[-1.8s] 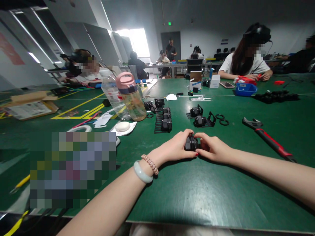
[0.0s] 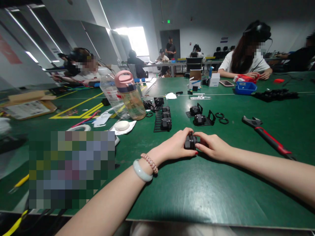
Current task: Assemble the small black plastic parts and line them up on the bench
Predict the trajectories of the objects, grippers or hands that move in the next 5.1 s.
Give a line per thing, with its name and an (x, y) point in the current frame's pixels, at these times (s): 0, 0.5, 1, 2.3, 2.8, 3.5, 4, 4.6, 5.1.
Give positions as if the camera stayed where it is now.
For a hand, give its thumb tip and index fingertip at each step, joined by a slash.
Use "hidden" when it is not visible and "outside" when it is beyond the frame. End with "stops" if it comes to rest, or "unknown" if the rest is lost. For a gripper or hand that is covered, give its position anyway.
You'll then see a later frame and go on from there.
black plastic threaded connector: (191, 142) (191, 142) (190, 142) (191, 142) (191, 142) (190, 142) (191, 142) (184, 136) (182, 130)
left hand: (197, 154)/(196, 136) (197, 154)/(196, 136) (197, 154)/(196, 136) (197, 153)/(196, 136) (197, 154)/(196, 136) (197, 154)/(196, 136) (196, 154)/(196, 134) (187, 144)/(189, 125) (187, 138)/(183, 121)
right hand: (196, 147)/(192, 137) (197, 147)/(191, 136) (197, 148)/(192, 137) (198, 151)/(192, 138) (197, 150)/(192, 137) (198, 150)/(192, 137) (198, 147)/(194, 136) (243, 120)/(251, 116) (251, 130)/(255, 129)

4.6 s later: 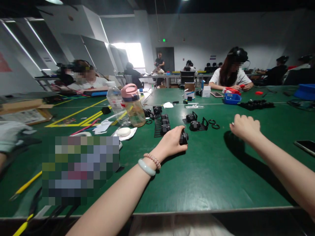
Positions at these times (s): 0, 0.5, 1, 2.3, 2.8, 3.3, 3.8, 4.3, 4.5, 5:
black plastic threaded connector: (184, 138) (181, 134) (184, 138) (190, 145) (187, 144) (189, 144) (191, 144) (188, 141) (191, 143) (192, 149)
red-handled adjustable wrench: (247, 136) (249, 134) (260, 128) (223, 143) (222, 145) (220, 148) (220, 149) (219, 149) (221, 142) (223, 143)
left hand: (186, 145)/(188, 129) (186, 140)/(182, 126) (188, 142)/(189, 131) (187, 134)/(199, 140) (186, 133)/(199, 138) (187, 135)/(196, 136) (189, 137)/(194, 133) (192, 141)/(192, 132) (191, 138)/(194, 132) (192, 141)/(200, 142)
right hand: (232, 124)/(237, 121) (239, 134)/(243, 133) (241, 125)/(244, 125) (216, 147)/(214, 144) (211, 151)/(211, 147) (202, 163)/(209, 149) (201, 164)/(209, 150) (201, 163)/(209, 150) (206, 159)/(211, 143) (209, 164)/(213, 145)

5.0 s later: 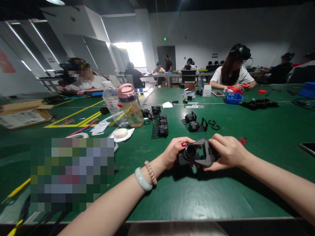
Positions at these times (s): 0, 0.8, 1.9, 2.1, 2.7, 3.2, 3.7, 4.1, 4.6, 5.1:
black plastic threaded connector: (188, 153) (187, 152) (187, 154) (188, 157) (188, 158) (186, 157) (183, 146) stops
red-handled adjustable wrench: (220, 149) (217, 155) (220, 148) (220, 149) (217, 152) (216, 154) (237, 128) (247, 133) (250, 137) (253, 141)
left hand: (188, 145)/(197, 146) (185, 145)/(195, 142) (189, 148)/(196, 145) (190, 152)/(197, 150) (190, 153)/(197, 152) (189, 151)/(195, 147) (191, 153)/(190, 139) (192, 156)/(186, 136) (192, 153)/(186, 136) (184, 146)/(185, 142)
right hand: (207, 169)/(211, 149) (200, 172)/(208, 154) (205, 165)/(211, 148) (207, 168)/(211, 149) (204, 171)/(210, 153) (201, 172)/(209, 154) (216, 132)/(227, 125) (227, 129)/(240, 132) (215, 129)/(221, 129) (188, 147)/(187, 140)

